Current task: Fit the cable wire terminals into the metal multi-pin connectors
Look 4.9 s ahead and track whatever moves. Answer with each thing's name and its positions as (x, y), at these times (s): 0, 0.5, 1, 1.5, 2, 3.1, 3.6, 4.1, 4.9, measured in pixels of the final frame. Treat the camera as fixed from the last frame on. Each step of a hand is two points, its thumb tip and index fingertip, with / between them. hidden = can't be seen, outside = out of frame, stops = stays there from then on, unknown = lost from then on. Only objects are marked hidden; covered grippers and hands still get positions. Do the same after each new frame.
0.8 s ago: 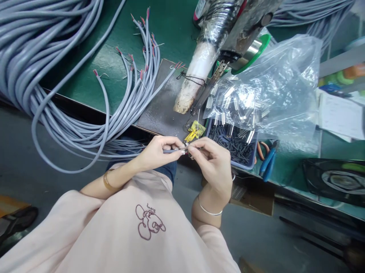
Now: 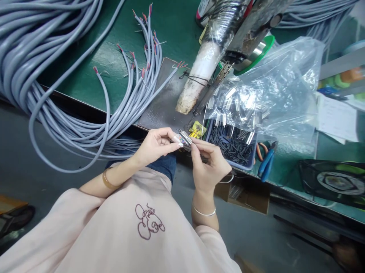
grey multi-core cable: (175, 142) (172, 134) (170, 131) (171, 128) (171, 128) (167, 174) hidden hidden hidden
metal multi-pin connector: (186, 138) (185, 131) (186, 126) (187, 122) (186, 123) (176, 175) hidden hidden hidden
grey multi-core cable: (102, 81) (102, 81) (102, 81) (102, 81) (102, 81) (102, 81) (105, 86) (171, 141) (169, 156)
left hand: (186, 148)/(176, 144) (184, 140)/(173, 136) (183, 133)/(176, 130) (184, 128)/(178, 127) (184, 130)/(176, 128) (169, 174)/(172, 178) (111, 111)/(109, 111) (185, 155)/(190, 146) (182, 149)/(180, 147)
right hand: (191, 145)/(191, 146) (227, 152)/(230, 151) (193, 136)/(195, 141) (194, 133)/(194, 136) (190, 132)/(190, 134) (239, 158)/(227, 153) (200, 154)/(202, 157) (229, 126)/(233, 133) (237, 150)/(246, 158)

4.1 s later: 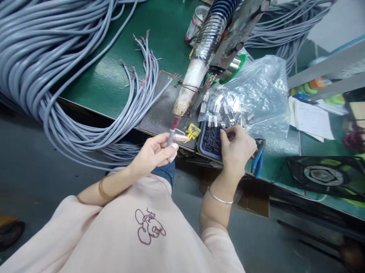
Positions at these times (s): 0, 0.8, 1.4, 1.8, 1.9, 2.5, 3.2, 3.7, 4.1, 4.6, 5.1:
grey multi-core cable: (171, 139) (169, 154) (174, 146) (175, 146) (175, 146) (176, 146) (170, 141) (171, 134) (171, 132) stops
metal multi-pin connector: hidden (228, 145) (210, 137) (190, 137) (190, 137) (189, 139) (200, 135) (185, 133) (187, 130) stops
left hand: (184, 146)/(187, 141) (181, 145)/(178, 144) (186, 143)/(176, 141) (189, 146)/(180, 143) (188, 147)/(180, 143) (192, 149)/(178, 145) (184, 144)/(174, 141) (185, 134)/(172, 133) (185, 129)/(173, 129) (184, 127)/(174, 128) (186, 126)/(174, 128)
right hand: (221, 127)/(225, 133) (227, 144)/(237, 152) (211, 141)/(214, 144) (191, 143)/(190, 143) (191, 143)/(190, 144) (188, 144)/(187, 144) (202, 145)/(200, 144) (185, 141)/(186, 145) stops

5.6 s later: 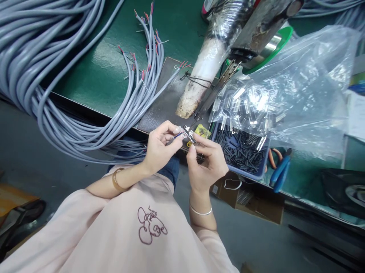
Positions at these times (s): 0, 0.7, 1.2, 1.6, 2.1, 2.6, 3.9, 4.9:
grey multi-core cable: (171, 140) (171, 138) (171, 146) (173, 155) (170, 158) (175, 157) (172, 144) (173, 139)
metal multi-pin connector: (190, 135) (190, 133) (193, 141) (183, 145) (184, 148) (188, 151) (186, 139) (191, 131)
left hand: (188, 137)/(177, 137) (186, 136)/(177, 134) (185, 148)/(182, 141) (187, 159)/(176, 151) (183, 158)/(181, 160) (186, 160)/(188, 155) (188, 144)/(173, 142) (184, 134)/(178, 136)
right hand: (190, 145)/(190, 150) (189, 142)/(189, 146) (194, 148)/(196, 154) (215, 159)/(209, 158) (190, 155)/(187, 159) (187, 157)/(185, 161) (190, 150)/(190, 153) (191, 143)/(191, 148)

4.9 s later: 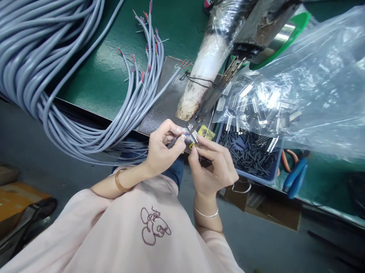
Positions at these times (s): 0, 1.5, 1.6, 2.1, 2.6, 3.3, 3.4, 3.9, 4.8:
grey multi-core cable: (173, 142) (171, 145) (171, 146) (175, 156) (176, 162) (174, 163) (174, 163) (169, 152) (172, 150)
metal multi-pin connector: (192, 133) (190, 136) (191, 138) (194, 158) (187, 164) (185, 160) (185, 161) (181, 152) (184, 146)
left hand: (185, 137)/(178, 139) (185, 142)/(180, 142) (187, 144)/(181, 143) (187, 163)/(181, 153) (189, 170)/(180, 160) (187, 168)/(179, 162) (188, 168)/(179, 162) (188, 158)/(174, 150) (184, 154)/(176, 149)
right hand: (192, 146)/(193, 151) (189, 148)/(190, 152) (191, 148)/(192, 154) (227, 161)/(223, 159) (190, 159)/(186, 162) (189, 161)/(187, 159) (186, 161)/(183, 163) (234, 176)/(250, 178) (189, 155)/(190, 159)

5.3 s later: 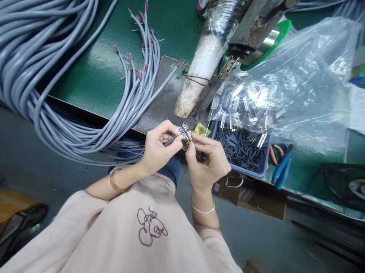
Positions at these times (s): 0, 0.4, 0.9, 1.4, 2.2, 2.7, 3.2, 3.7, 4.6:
metal multi-pin connector: (186, 132) (190, 129) (188, 131) (188, 127) (181, 142) (179, 140) (185, 129) stops
left hand: (183, 138)/(178, 138) (185, 134)/(181, 135) (185, 139)/(182, 140) (183, 135)/(182, 138) (186, 151)/(175, 144) (184, 151)/(174, 148) (181, 137)/(176, 138) (182, 136)/(178, 137) (178, 136)/(178, 144)
right hand: (189, 143)/(189, 148) (190, 138)/(191, 143) (190, 141)/(190, 146) (189, 137)/(189, 141) (205, 154)/(210, 152) (186, 147)/(186, 152) (188, 141)/(188, 145) stops

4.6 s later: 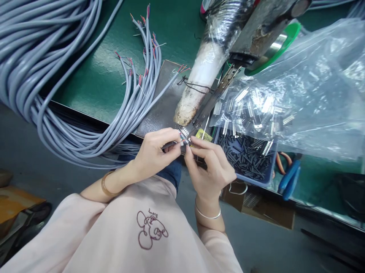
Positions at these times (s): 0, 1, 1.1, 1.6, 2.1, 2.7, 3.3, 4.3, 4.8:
grey multi-core cable: (171, 146) (161, 162) (162, 166) (164, 173) (166, 168) (166, 166) (167, 168) stops
metal multi-pin connector: (185, 136) (179, 168) (183, 168) (181, 166) (183, 161) (177, 160) (180, 161) (179, 157) (183, 161)
left hand: (178, 143)/(177, 152) (175, 167)/(168, 154) (177, 173)/(172, 161) (178, 184)/(171, 164) (179, 175)/(179, 170) (178, 176)/(170, 166) (179, 176)/(171, 165) (174, 169)/(175, 172) (178, 172)/(172, 170)
right hand: (186, 146)/(187, 151) (177, 171)/(177, 180) (182, 171)/(184, 179) (184, 160)/(188, 166) (199, 169)/(192, 175) (188, 167)/(180, 168) (177, 170)/(177, 172) (193, 169)/(190, 167) (190, 165)/(185, 157)

